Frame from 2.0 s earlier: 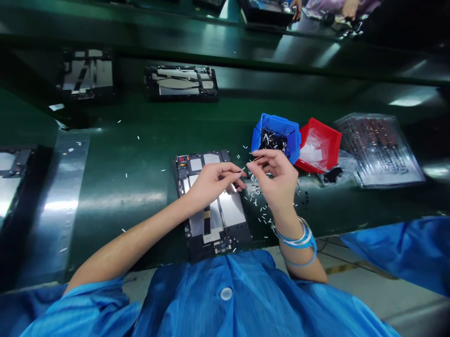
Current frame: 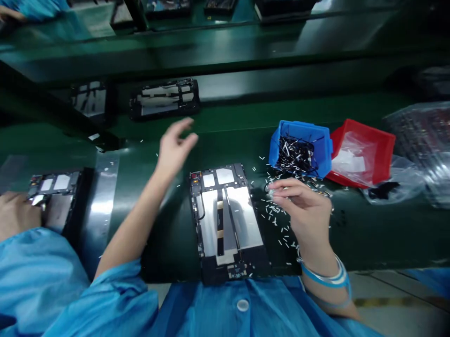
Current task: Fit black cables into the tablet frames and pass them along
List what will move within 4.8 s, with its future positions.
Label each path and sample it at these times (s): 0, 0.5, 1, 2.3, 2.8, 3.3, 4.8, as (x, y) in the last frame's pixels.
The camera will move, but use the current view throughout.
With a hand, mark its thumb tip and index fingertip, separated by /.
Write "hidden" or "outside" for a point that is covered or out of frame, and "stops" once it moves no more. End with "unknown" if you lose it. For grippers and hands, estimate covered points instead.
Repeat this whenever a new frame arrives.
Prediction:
open black tablet frame: (165, 98) (170, 95) hidden (212, 227) (215, 223) stops
thin black cable: (268, 188) (269, 193) (279, 193) (194, 221) (193, 220) (195, 213) (194, 211)
left hand: (196, 138)/(190, 121) (150, 103)/(145, 104) unknown
right hand: (268, 195)/(272, 197) (267, 194)/(267, 192) (280, 199)/(282, 190) (192, 214)/(189, 207) (193, 209)/(192, 210) (197, 204)/(199, 207) (204, 208)/(199, 197)

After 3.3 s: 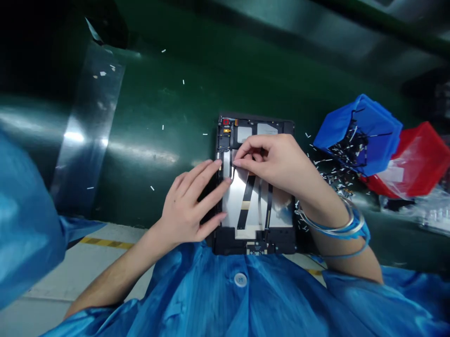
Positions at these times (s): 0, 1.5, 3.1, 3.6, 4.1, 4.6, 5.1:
open black tablet frame: (254, 184) (254, 184) outside hidden hidden hidden hidden
thin black cable: hidden hidden (355, 181) (337, 178) (373, 196) (386, 194) (362, 193)
left hand: (223, 210)/(232, 182) (223, 214)/(237, 182) (221, 43)/outside (280, 69)/(305, 28) (355, 169)/(357, 161) (365, 196)/(336, 206) (372, 192)/(345, 205)
right hand: (235, 160)/(236, 164) (247, 167)/(237, 153) (364, 183)/(359, 180) (341, 180)/(335, 181) (383, 197)/(375, 199) (404, 207)/(419, 210) (381, 194)/(359, 196)

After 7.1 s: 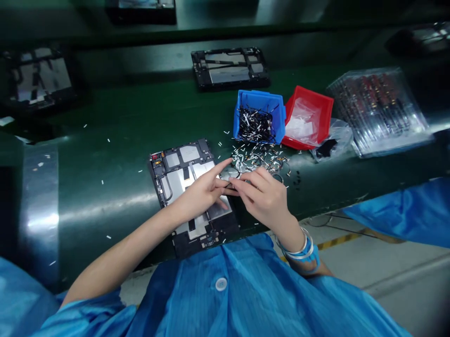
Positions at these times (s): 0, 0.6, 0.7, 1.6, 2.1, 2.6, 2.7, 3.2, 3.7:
open black tablet frame: (193, 198) (193, 198) (193, 198) (193, 198) (193, 198) (193, 198) (193, 198) (193, 198) (161, 174)
thin black cable: (231, 181) (172, 203) (166, 200) (168, 194) (170, 191) (168, 191) (169, 191) (169, 193) (133, 156)
left hand: (228, 192)/(230, 159) (138, 218)/(142, 215) (148, 223)/(152, 210) (170, 225)/(169, 203) (174, 224)/(172, 200) (175, 224)/(172, 201) (175, 225)/(172, 201) (140, 232)/(143, 238) (132, 217)/(122, 188)
right hand: (240, 183)/(231, 183) (174, 193)/(176, 190) (164, 193)/(168, 190) (168, 185)/(170, 185) (170, 184)/(171, 185) (175, 184)/(169, 181) (180, 189)/(169, 188) (216, 181)/(222, 165) (218, 179)/(204, 166)

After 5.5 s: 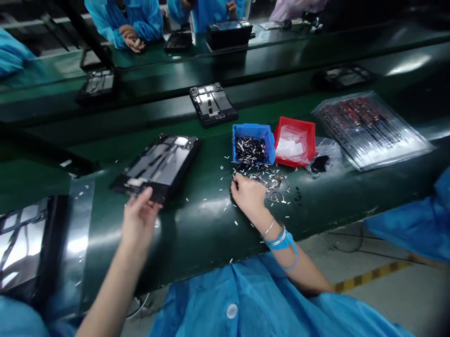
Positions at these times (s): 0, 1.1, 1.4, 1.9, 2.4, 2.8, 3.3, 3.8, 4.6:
thin black cable: hidden (222, 207) (221, 210) (214, 207) (214, 203) (209, 203) (213, 206) (215, 202) (186, 224)
right hand: (236, 182)/(234, 183) (232, 210)/(221, 207) (226, 207)/(223, 211) (217, 213)/(212, 214) (221, 209)/(215, 209) (216, 212)/(211, 212) (217, 213)/(212, 214) (224, 210)/(213, 212) (185, 218)/(183, 212)

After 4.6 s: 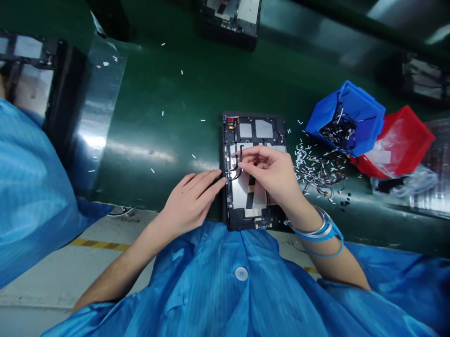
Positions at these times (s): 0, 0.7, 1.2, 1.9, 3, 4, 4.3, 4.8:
open black tablet frame: (256, 172) (256, 172) (256, 172) (256, 172) (260, 170) (256, 4) outside outside
thin black cable: (237, 170) (236, 167) (237, 162) (237, 159) (235, 158) hidden hidden hidden
thin black cable: hidden hidden hidden hidden hidden (359, 160) (357, 155) (444, 166)
left hand: (210, 195)/(229, 179) (215, 188)/(226, 177) (232, 197)/(235, 173) (235, 199)/(237, 175) (227, 205)/(231, 178) (244, 10)/outside (255, 58)/(247, 25) (359, 144)/(375, 127)
right hand: (238, 163)/(235, 155) (239, 157)/(241, 157) (238, 154)/(241, 157) (239, 154)/(238, 156) (285, 186)/(279, 180) (366, 161)/(356, 158) (365, 154)/(351, 155) (442, 165)/(444, 169)

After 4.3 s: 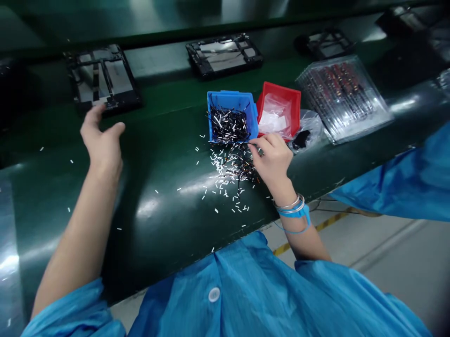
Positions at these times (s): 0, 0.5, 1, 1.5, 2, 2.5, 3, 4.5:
open black tablet frame: (103, 80) outside stops
thin black cable: (249, 145) (268, 148) (195, 176) (201, 173) (202, 175) (199, 181) (199, 175) (218, 171)
left hand: (126, 120)/(102, 104) (193, 174)/(198, 153) (194, 176)/(202, 183) (197, 178)/(208, 176) (200, 181)/(212, 178) (201, 186)/(203, 158) (198, 188)/(198, 153) unknown
right hand: (252, 143)/(247, 146) (267, 148)/(269, 150) (200, 175)/(194, 175) (204, 172)/(201, 173) (206, 173)/(202, 175) (199, 181)/(193, 181) (213, 172)/(201, 166) (223, 169)/(218, 172)

